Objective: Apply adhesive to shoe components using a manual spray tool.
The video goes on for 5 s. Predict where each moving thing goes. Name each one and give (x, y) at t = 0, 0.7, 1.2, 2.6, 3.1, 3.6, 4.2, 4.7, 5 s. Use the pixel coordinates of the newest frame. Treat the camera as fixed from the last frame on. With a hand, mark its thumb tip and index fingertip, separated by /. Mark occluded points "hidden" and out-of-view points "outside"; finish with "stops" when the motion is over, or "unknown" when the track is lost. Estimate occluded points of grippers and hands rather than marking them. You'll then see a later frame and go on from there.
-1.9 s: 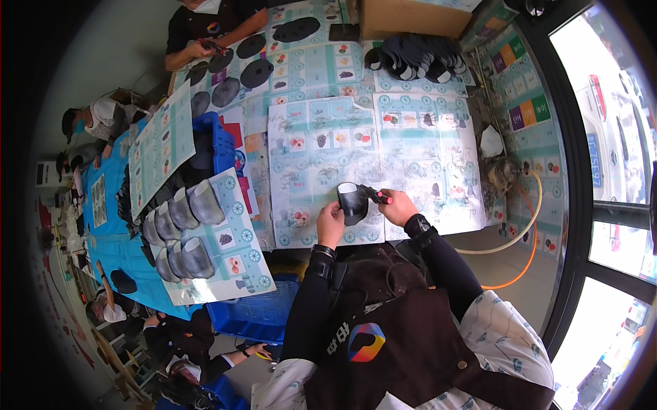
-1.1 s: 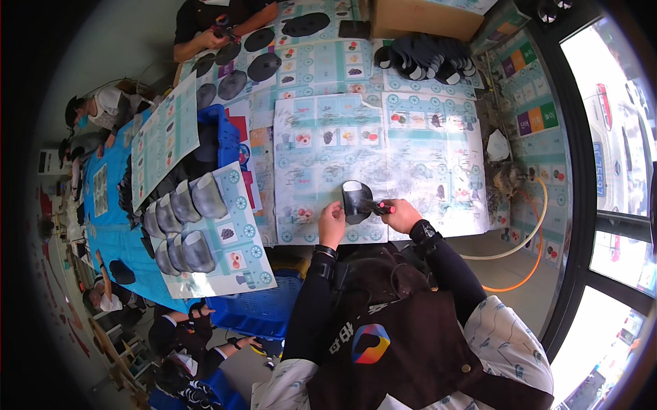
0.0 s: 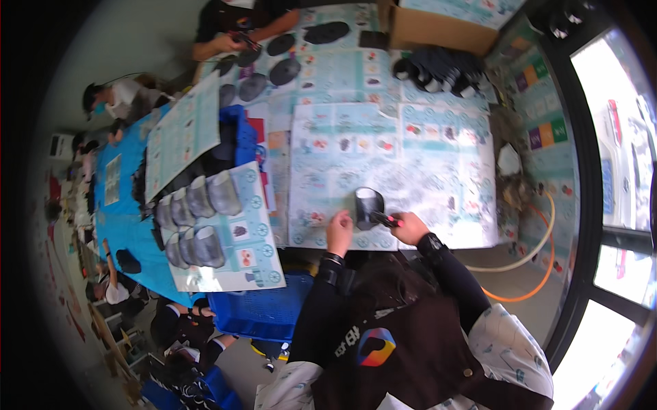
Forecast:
black spray gun with red knob: (386, 219) (394, 217) (389, 220) (396, 228) (400, 202) (400, 200) (402, 218) (397, 225) (402, 208)
left hand: (351, 215)/(348, 209) (344, 266)/(342, 257) (329, 282)/(327, 271) (365, 213)/(361, 207) (370, 211)/(362, 207) (370, 209)/(362, 209) (370, 209)/(361, 208) (370, 206)/(358, 201) (363, 209)/(355, 202)
right hand: (395, 222)/(393, 219) (397, 221)/(394, 214) (394, 224)/(393, 219) (401, 231)/(398, 225) (406, 206)/(404, 204) (405, 206)/(404, 203) (406, 221)/(403, 216) (401, 230)/(396, 222) (401, 221)/(400, 214)

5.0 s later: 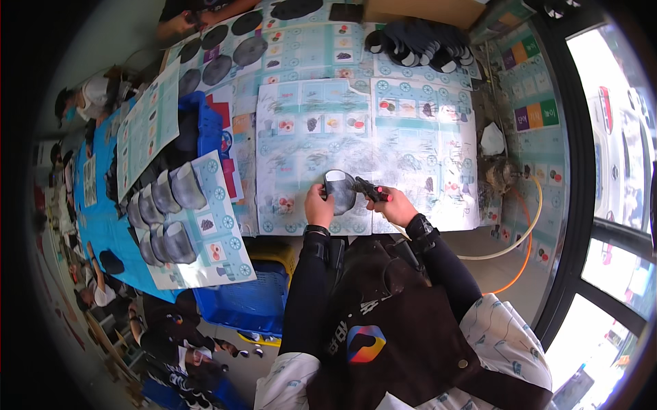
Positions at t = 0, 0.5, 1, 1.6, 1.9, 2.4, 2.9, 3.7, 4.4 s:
black spray gun with red knob: (372, 191) (359, 182) (357, 181) (357, 189) (359, 189) (363, 194) (362, 201) (367, 203) (376, 196)
left hand: (331, 192)/(322, 185) (324, 198)/(313, 189) (302, 226)/(301, 220) (299, 229)/(300, 223) (299, 231)/(300, 225) (299, 230)/(301, 225) (299, 228)/(301, 223) (298, 207)/(301, 204) (321, 190)/(317, 193)
right hand: (370, 205)/(370, 197) (359, 189)/(358, 185) (357, 190)/(354, 184) (357, 196)/(358, 193) (357, 195)/(358, 193) (358, 204)/(357, 198) (360, 207)/(357, 204) (361, 209)/(358, 206) (376, 199)/(373, 197)

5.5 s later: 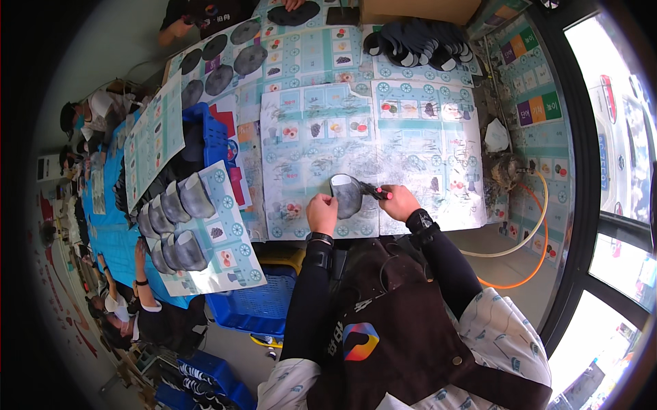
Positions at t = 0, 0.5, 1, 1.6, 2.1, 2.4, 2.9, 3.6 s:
black spray gun with red knob: (376, 192) (424, 190) (412, 208) (464, 216) (477, 196) (478, 209) hidden hidden
black shoe piece with white tip: (346, 195) (362, 211) (221, 245) (214, 249) (214, 249) (214, 249) (214, 249) (217, 257)
left hand: (335, 195)/(329, 199) (343, 213)/(336, 214) (206, 246)/(203, 244) (266, 265)/(265, 260) (292, 279)/(293, 275) (266, 284)/(276, 275) (256, 267)/(259, 256) (251, 280)/(251, 271)
right hand: (382, 197)/(379, 193) (427, 201)/(420, 192) (423, 209)/(414, 199) (465, 217)/(466, 211) (472, 201)/(481, 187) (378, 194)/(373, 178) (260, 208)/(261, 199) (251, 200)/(249, 197)

